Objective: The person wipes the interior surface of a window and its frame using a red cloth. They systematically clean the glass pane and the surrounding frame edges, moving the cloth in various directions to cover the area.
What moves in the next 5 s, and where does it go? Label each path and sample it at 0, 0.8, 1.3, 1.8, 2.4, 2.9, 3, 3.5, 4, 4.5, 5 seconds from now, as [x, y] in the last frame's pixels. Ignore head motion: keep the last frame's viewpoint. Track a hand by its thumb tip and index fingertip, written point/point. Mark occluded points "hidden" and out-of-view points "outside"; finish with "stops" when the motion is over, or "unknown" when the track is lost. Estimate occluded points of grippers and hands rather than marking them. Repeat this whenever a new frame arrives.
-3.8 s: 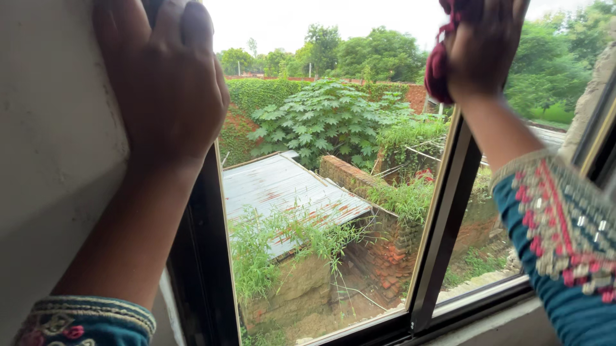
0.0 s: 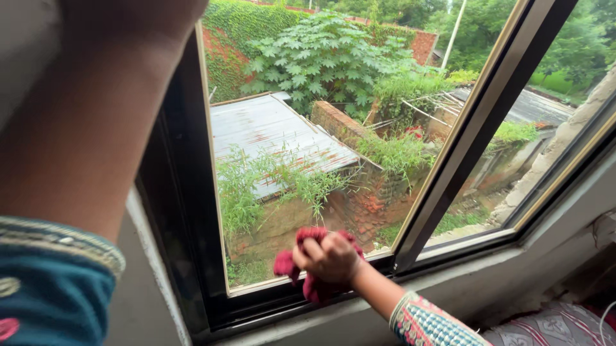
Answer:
red cloth: [316, 265] [253, 183] [275, 219] [225, 219] [282, 140] [243, 284] [259, 290] [248, 147] [324, 257] [265, 190] [367, 197]
right hand: [297, 251]/[293, 244] [254, 149]/[247, 146] [260, 189]/[262, 176] [224, 187]/[225, 173] [295, 87]/[304, 75] [237, 274]/[224, 267] [250, 278]/[240, 278] [251, 84]/[283, 62] [314, 244]/[322, 241] [271, 158]/[282, 145] [378, 165]/[388, 152]

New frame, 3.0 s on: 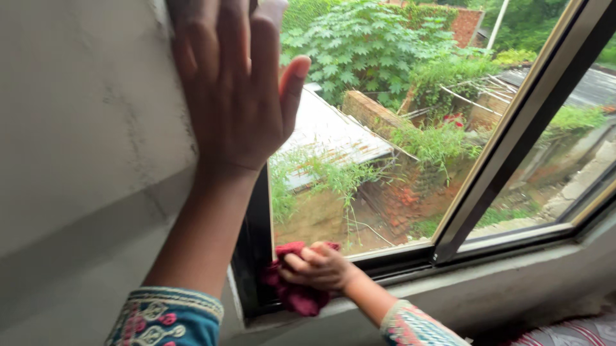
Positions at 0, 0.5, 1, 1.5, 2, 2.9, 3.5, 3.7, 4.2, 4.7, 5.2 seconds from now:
red cloth: [300, 279] [304, 132] [365, 250] [315, 178] [416, 189] [418, 206] [313, 119] [292, 199] [285, 286] [374, 261] [288, 288]
left hand: [308, 55]/[270, 2] [291, 47]/outside [290, 43]/outside [279, 40]/outside [296, 35]/outside [298, 38]/outside [288, 41]/outside [294, 40]/outside [295, 123]/[277, 84] [276, 195]/[271, 173] [276, 195]/[272, 178]
right hand: [291, 267]/[281, 266] [310, 62]/[349, 37] [354, 235]/[362, 232] [323, 144]/[334, 130] [430, 155]/[443, 140] [415, 182]/[418, 179] [300, 10]/outside [280, 149]/[270, 129] [289, 307]/[278, 282] [368, 265]/[372, 252] [293, 293]/[282, 284]

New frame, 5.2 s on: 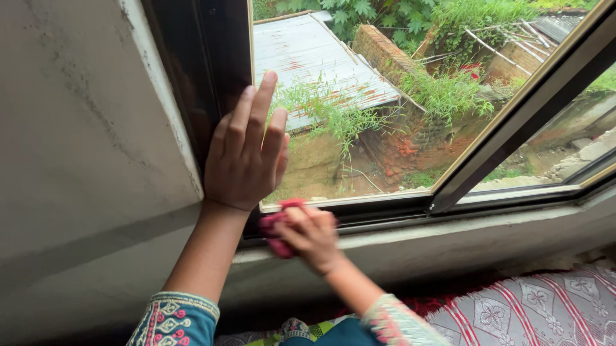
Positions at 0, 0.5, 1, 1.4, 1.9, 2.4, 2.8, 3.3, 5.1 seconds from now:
red cloth: [286, 229] [338, 217] [382, 214] [267, 237] [416, 221] [285, 242] [399, 223] [333, 222] outside
left hand: [282, 130]/[278, 111] [283, 127]/[277, 110] [272, 130]/[267, 117] [273, 131]/[267, 117] [268, 133]/[262, 126] [277, 132]/[271, 120] [284, 141]/[277, 129] [300, 251]/[308, 246] [279, 35]/outside
right hand: [290, 234]/[281, 224] [327, 221]/[331, 214] [372, 215]/[377, 209] [263, 238]/[256, 228] [415, 224]/[413, 214] [275, 243]/[270, 237] [393, 224]/[395, 217] [329, 233]/[333, 208] outside

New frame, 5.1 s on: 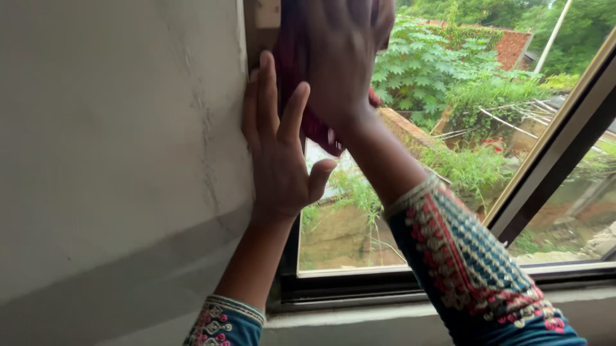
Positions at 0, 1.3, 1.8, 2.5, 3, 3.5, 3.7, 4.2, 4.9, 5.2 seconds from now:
red cloth: [313, 82] [338, 135] [341, 240] [322, 234] [374, 196] [357, 251] [360, 129] [433, 223] [500, 147] [437, 273]
left hand: [333, 161]/[300, 84] [337, 147]/[317, 82] [344, 143]/[324, 85] [338, 146]/[319, 89] [340, 143]/[320, 92] [350, 144]/[327, 95] [351, 149]/[329, 95] [352, 143]/[330, 93] [354, 142]/[329, 96] [364, 141]/[337, 97]
right hand: [290, 37]/outside [304, 172]/[312, 134] [330, 245]/[308, 227] [298, 225]/[304, 195] [375, 201]/[378, 177] [346, 240]/[373, 209] [337, 146]/[354, 106] [448, 202]/[493, 195] [487, 129]/[532, 103] [451, 251]/[483, 245]

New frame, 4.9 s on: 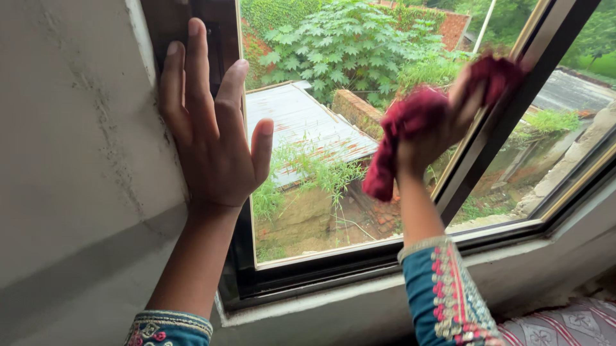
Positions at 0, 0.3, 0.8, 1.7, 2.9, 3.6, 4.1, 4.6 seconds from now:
red cloth: [424, 115] [380, 242] [269, 245] [340, 261] [395, 249] [356, 263] [249, 295] [390, 258]
left hand: [268, 116]/[238, 65] [280, 114]/[248, 66] [269, 116]/[237, 71] [267, 118]/[231, 74] [261, 111]/[223, 72] [256, 113]/[218, 70] [261, 115]/[230, 75] [251, 117]/[232, 85]
right hand: [411, 98]/[448, 69] [392, 219]/[419, 210] [266, 261]/[260, 235] [342, 258]/[346, 236] [398, 260]/[392, 243] [358, 271]/[354, 264] [255, 302]/[249, 287] [386, 264]/[392, 252]

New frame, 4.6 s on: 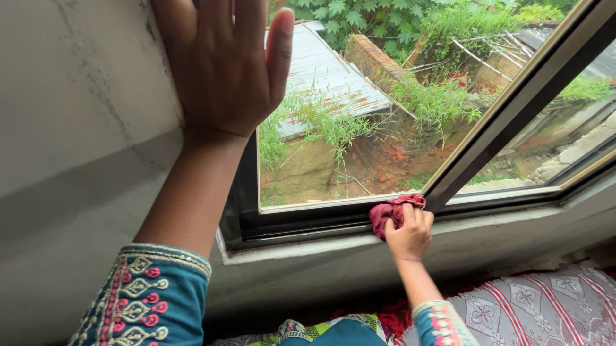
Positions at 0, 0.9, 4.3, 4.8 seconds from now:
red cloth: [393, 214] [399, 219] [372, 217] [266, 220]
left hand: [272, 23]/outside [263, 17]/outside [265, 28]/outside [274, 52]/[229, 12]
right hand: [388, 219]/[396, 208] [405, 233]/[404, 213] [378, 211]/[389, 203] [260, 237]/[259, 223]

